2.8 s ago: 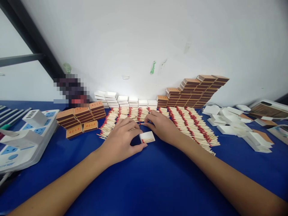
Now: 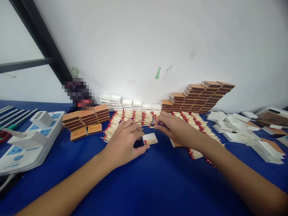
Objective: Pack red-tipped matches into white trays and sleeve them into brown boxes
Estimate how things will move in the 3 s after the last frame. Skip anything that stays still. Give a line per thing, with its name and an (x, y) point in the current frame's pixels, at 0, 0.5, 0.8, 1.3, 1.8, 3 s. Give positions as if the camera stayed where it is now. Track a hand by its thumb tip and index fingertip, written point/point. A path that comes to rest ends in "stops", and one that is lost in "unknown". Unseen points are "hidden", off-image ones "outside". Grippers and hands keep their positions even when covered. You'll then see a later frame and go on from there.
red-tipped match: hidden hidden hidden hidden (147, 126) (153, 130)
right hand: (156, 126)/(157, 129) (154, 128)/(154, 129) (156, 123)/(156, 125) (154, 125)/(154, 127) (149, 126)/(149, 128) (155, 128)/(155, 130)

